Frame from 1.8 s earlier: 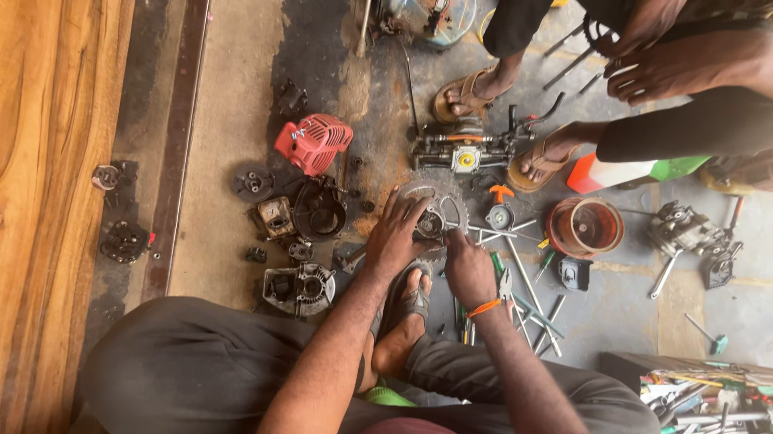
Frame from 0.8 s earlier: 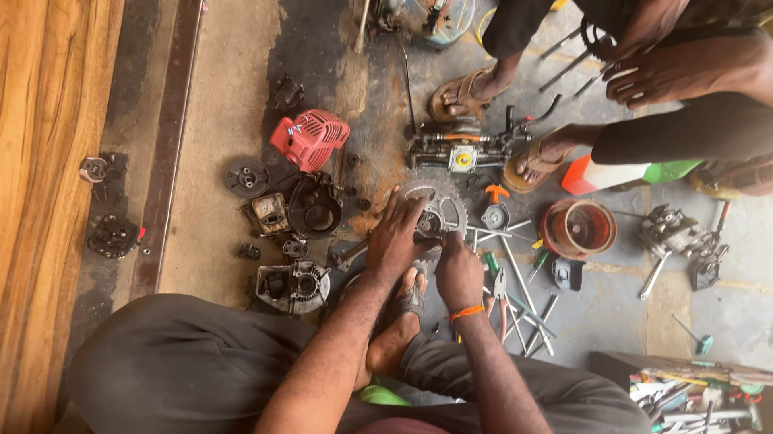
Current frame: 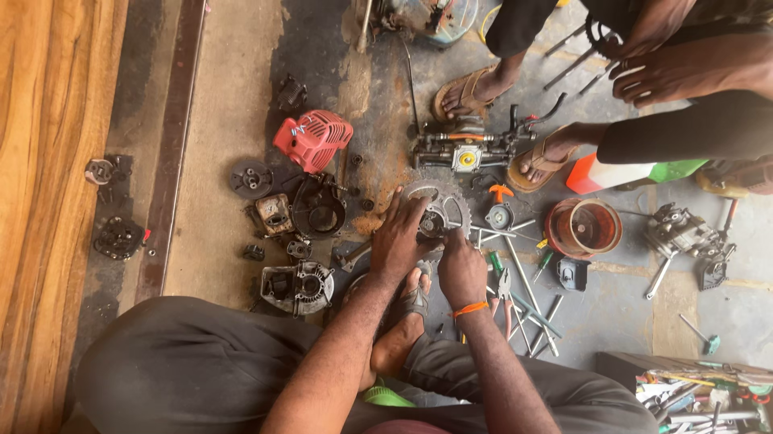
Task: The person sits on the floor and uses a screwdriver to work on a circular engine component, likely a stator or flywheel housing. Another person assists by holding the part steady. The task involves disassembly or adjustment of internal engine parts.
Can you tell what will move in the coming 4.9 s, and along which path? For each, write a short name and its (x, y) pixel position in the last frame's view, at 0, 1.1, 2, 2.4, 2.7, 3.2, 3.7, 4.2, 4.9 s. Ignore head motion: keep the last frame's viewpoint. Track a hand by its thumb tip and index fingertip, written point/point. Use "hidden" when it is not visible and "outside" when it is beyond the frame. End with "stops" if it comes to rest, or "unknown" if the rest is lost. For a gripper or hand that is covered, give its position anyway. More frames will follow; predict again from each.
right hand: (446, 239)/(452, 238) (446, 241)/(450, 239) (442, 240)/(448, 240) (442, 241)/(447, 241) (440, 241)/(446, 242) (429, 249)/(431, 245) (456, 228)/(457, 227) (452, 222)/(452, 217) (456, 232)/(458, 227)

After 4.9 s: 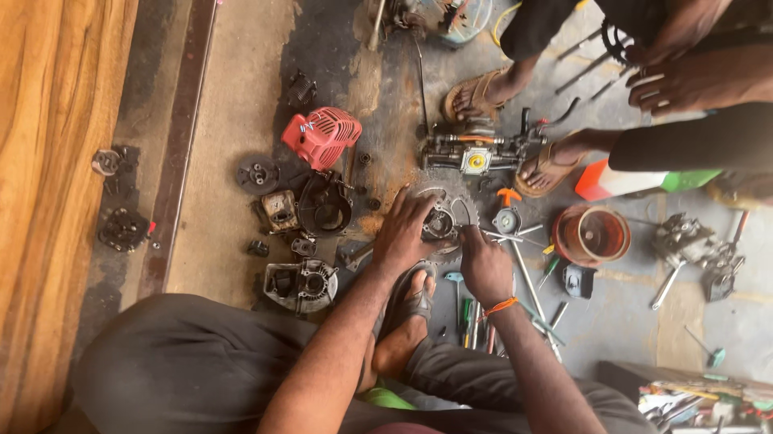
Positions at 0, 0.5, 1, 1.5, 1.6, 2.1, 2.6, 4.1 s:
right hand: (463, 235)/(465, 230) (462, 240)/(466, 240) (461, 245)/(465, 242) (458, 244)/(460, 245) (455, 245)/(462, 244) (457, 240)/(462, 244) (479, 234)/(482, 227) (456, 240)/(454, 232)

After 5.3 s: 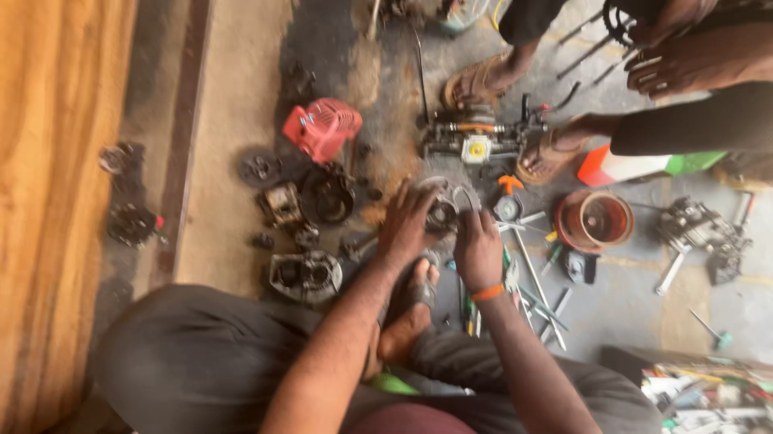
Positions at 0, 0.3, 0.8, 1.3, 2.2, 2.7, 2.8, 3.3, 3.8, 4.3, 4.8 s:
toothed metal sprocket with round hub: (442, 211) (441, 209) (441, 211) (440, 207) (438, 208) (438, 207) (440, 207) (440, 207) (440, 200) (437, 195) (438, 194)
left hand: (449, 233)/(437, 183) (453, 233)/(440, 185) (441, 233)/(433, 186) (447, 232)/(434, 182) (449, 236)/(435, 181) (446, 237)/(433, 181) (447, 237)/(435, 181) (447, 234)/(435, 181) (455, 225)/(430, 176) (456, 214)/(421, 168) (454, 211)/(428, 170)
right hand: (464, 224)/(463, 221) (462, 225)/(460, 221) (458, 225)/(458, 214) (458, 222)/(457, 218) (475, 224)/(474, 220) (461, 218)/(457, 214) (457, 226)/(455, 219) (457, 227)/(457, 226) (480, 248)/(474, 245) (481, 268)/(473, 265) (480, 270)/(473, 267)

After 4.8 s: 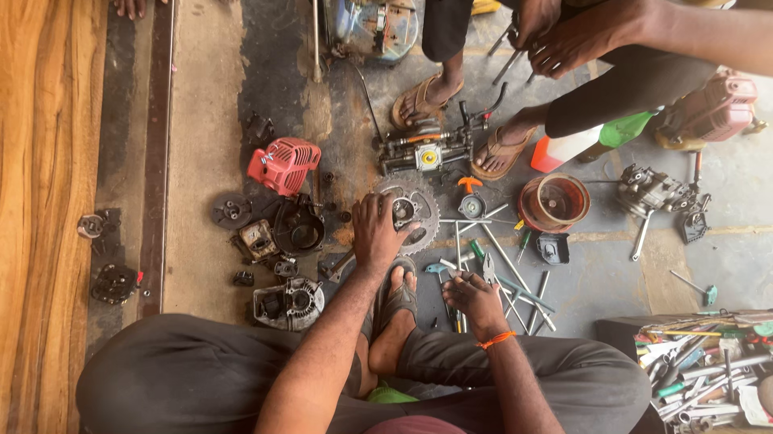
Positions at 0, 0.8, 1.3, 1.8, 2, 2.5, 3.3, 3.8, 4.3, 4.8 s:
left hand: (422, 225)/(389, 191) (422, 239)/(397, 208) (420, 247)/(397, 211) (425, 243)/(397, 210) (430, 242)/(399, 211) (430, 241)/(397, 210) (423, 242)/(398, 210) (429, 238)/(398, 210) (423, 247)/(398, 210) (422, 246)/(398, 210)
right hand: (460, 278)/(453, 276) (428, 222)/(434, 226) (430, 227)/(432, 226) (429, 244)/(429, 243) (431, 230)/(434, 228) (427, 239)/(432, 241) (423, 242)/(425, 243) (426, 239)/(429, 237) (433, 243)/(434, 239) (435, 241)/(433, 237)

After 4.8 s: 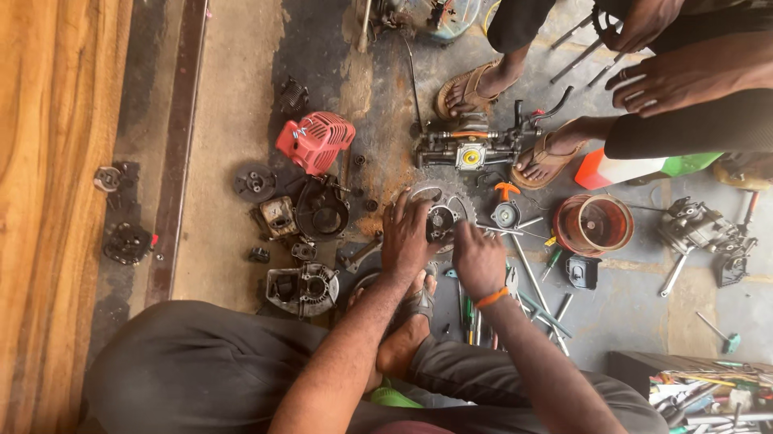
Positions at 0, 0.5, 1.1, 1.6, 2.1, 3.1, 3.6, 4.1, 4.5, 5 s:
left hand: (445, 241)/(428, 201) (449, 239)/(428, 200) (455, 239)/(425, 195) (454, 239)/(425, 197) (449, 243)/(425, 199) (448, 244)/(425, 198) (452, 236)/(427, 198) (444, 228)/(423, 183) (449, 225)/(429, 184) (427, 227)/(442, 200)
right hand: (461, 240)/(460, 235) (463, 239)/(462, 235) (461, 242)/(457, 234) (458, 240)/(458, 233) (461, 237)/(460, 231) (461, 241)/(460, 236) (500, 215)/(496, 210) (471, 290)/(459, 292) (478, 277)/(466, 282) (477, 270)/(471, 276)

